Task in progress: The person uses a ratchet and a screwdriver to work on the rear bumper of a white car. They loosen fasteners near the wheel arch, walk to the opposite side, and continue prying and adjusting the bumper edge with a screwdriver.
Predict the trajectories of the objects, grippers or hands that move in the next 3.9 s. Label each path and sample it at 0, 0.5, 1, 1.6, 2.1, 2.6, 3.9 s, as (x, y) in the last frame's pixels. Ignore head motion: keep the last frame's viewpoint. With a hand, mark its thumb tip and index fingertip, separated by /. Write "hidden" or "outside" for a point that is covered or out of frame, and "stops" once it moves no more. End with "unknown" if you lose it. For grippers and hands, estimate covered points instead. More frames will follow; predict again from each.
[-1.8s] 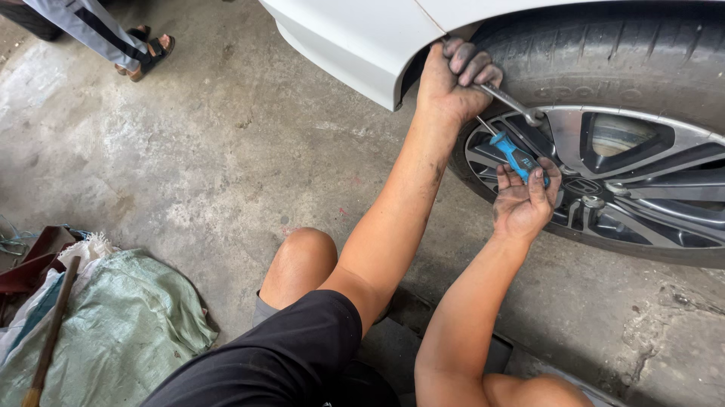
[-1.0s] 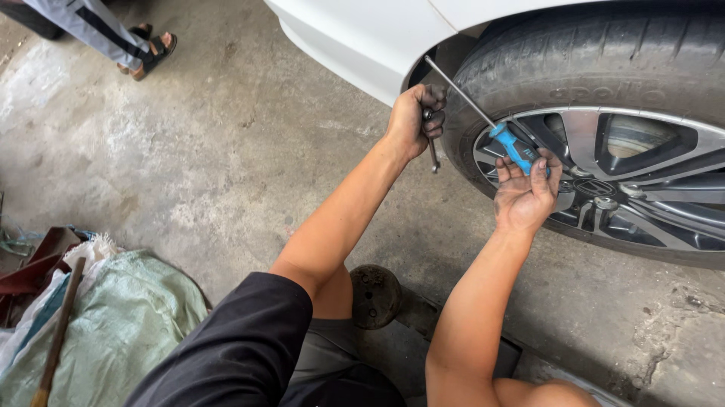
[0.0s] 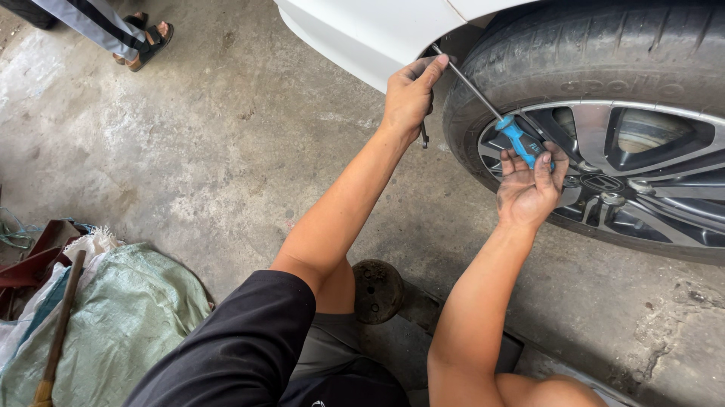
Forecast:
left hand: (444, 56)/(448, 63) (445, 53)/(447, 56) (442, 59)/(444, 64) (443, 57)/(445, 58) (451, 62)/(446, 72) (518, 123)/(492, 151) (522, 124)/(506, 140)
right hand: (549, 155)/(551, 146) (548, 155)/(548, 145) (548, 157)/(549, 147) (548, 156)/(550, 144) (566, 142)/(518, 161) (529, 158)/(557, 148) (518, 162)/(544, 147)

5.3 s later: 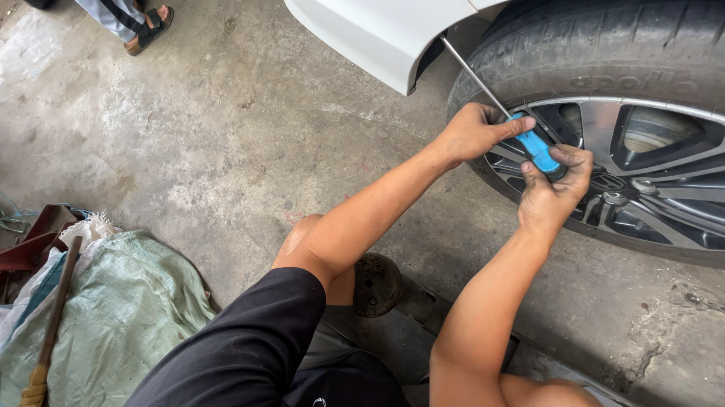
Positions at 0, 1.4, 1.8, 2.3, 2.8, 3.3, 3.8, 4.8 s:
right hand: (526, 160)/(559, 153) (517, 163)/(541, 153) (570, 161)/(530, 157) (518, 169)/(551, 156) (561, 152)/(535, 159) (520, 162)/(551, 156) (523, 166)/(556, 159) (519, 172)/(547, 158)

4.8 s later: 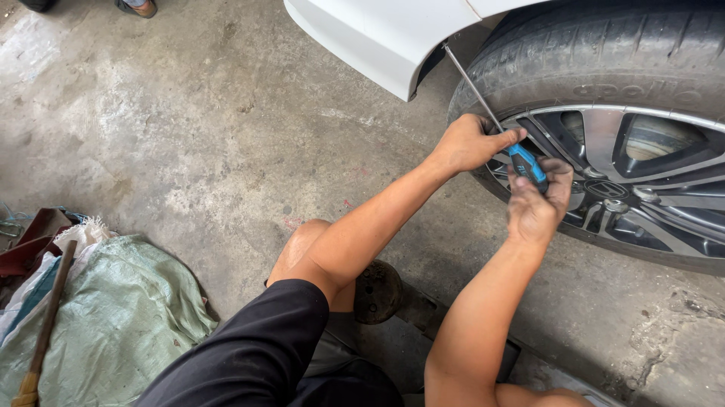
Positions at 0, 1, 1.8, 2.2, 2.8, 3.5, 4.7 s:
blue-handled screwdriver: (501, 129) (501, 128) (506, 132) (503, 134) (506, 153) (473, 153) (459, 152)
slim metal ratchet wrench: hidden (443, 119) (446, 115) (448, 115) (450, 134) (421, 157) (404, 156)
left hand: (524, 137)/(501, 148) (447, 45)/(449, 53) (452, 45)/(453, 54) (453, 45)/(454, 53) (441, 69)/(461, 77) (425, 108)/(442, 110) (420, 98)/(428, 109)
right hand: (520, 179)/(548, 165) (576, 178)/(538, 169) (551, 179)/(550, 177) (580, 172)/(536, 171) (545, 200)/(551, 196) (511, 178)/(513, 176) (499, 168)/(482, 176)

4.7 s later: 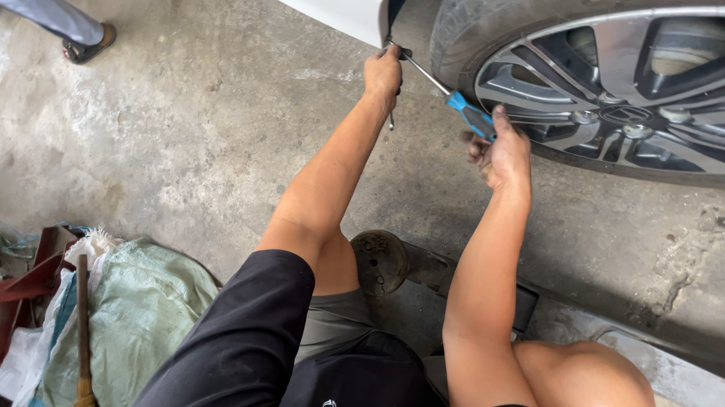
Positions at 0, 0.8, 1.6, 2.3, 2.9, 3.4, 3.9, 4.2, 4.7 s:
blue-handled screwdriver: (450, 96) (450, 93) (451, 93) (448, 99) (447, 95) (436, 99) (432, 100) (425, 107) (428, 105)
slim metal ratchet wrench: (391, 111) (396, 116) (409, 134) (407, 117) (393, 106) (387, 104) (390, 111) (374, 111) (370, 116)
left hand: (398, 39)/(409, 50) (405, 44)/(418, 62) (435, 74)/(437, 93) (418, 42)/(426, 69) (405, 38)/(415, 57) (397, 37)/(404, 58) (406, 47)/(413, 68) (401, 44)/(400, 69) (404, 52)/(400, 78)
right hand: (498, 107)/(480, 119) (477, 114)/(484, 111) (471, 105)/(470, 109) (459, 118)/(471, 98) (457, 120)/(471, 92) (484, 115)/(464, 126) (483, 129)/(476, 134) (471, 141)/(461, 152) (475, 142)/(463, 153)

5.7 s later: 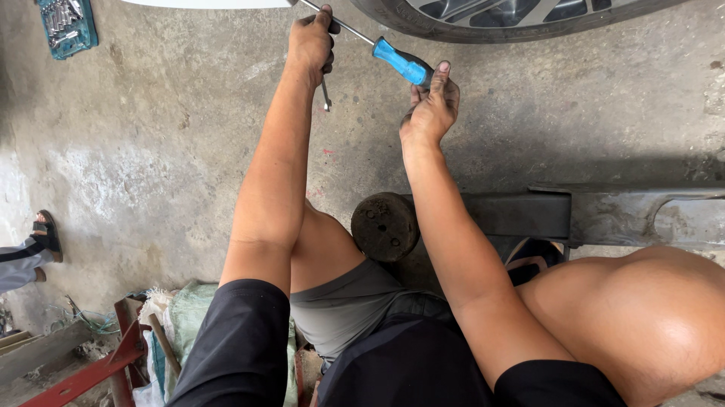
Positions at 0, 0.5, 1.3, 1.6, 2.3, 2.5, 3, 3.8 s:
blue-handled screwdriver: (375, 44) (375, 42) (370, 47) (366, 50) (365, 51) (370, 47) (373, 33) (386, 24)
slim metal ratchet wrench: (323, 84) (323, 84) (333, 88) (329, 90) (330, 89) (329, 86) (333, 80) (352, 77)
left hand: outside/(337, 27) outside/(338, 27) (344, 6)/(353, 34) (341, 11)/(348, 39) (339, 12)/(344, 37) (338, 10)/(346, 35) (338, 2)/(348, 26) outside/(359, 14)
right hand: (451, 56)/(441, 64) (451, 54)/(441, 66) (434, 64)/(430, 65) (416, 18)/(410, 19) outside/(383, 2) (414, 20)/(406, 34) (425, 20)/(417, 47) (435, 9)/(433, 16)

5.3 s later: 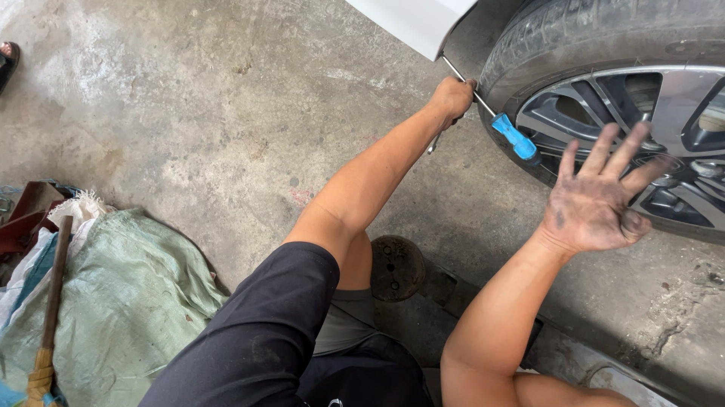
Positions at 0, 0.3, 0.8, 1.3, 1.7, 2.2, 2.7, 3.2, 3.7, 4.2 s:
left hand: (477, 76)/(476, 98) (477, 75)/(478, 97) (477, 72)/(477, 97) (474, 67)/(474, 92) (472, 63)/(470, 89) (467, 61)/(467, 84) (468, 59)/(469, 82) (467, 58)/(468, 84) (461, 57)/(468, 81) (458, 54)/(467, 76)
right hand: (630, 182)/(608, 174) (566, 156)/(538, 170) (520, 154)/(533, 144) (537, 141)/(533, 144) (572, 146)/(544, 144) (520, 143)/(537, 138) (519, 143)/(533, 133) (522, 146)/(529, 141) (530, 150)/(513, 155) (539, 152)/(515, 152)

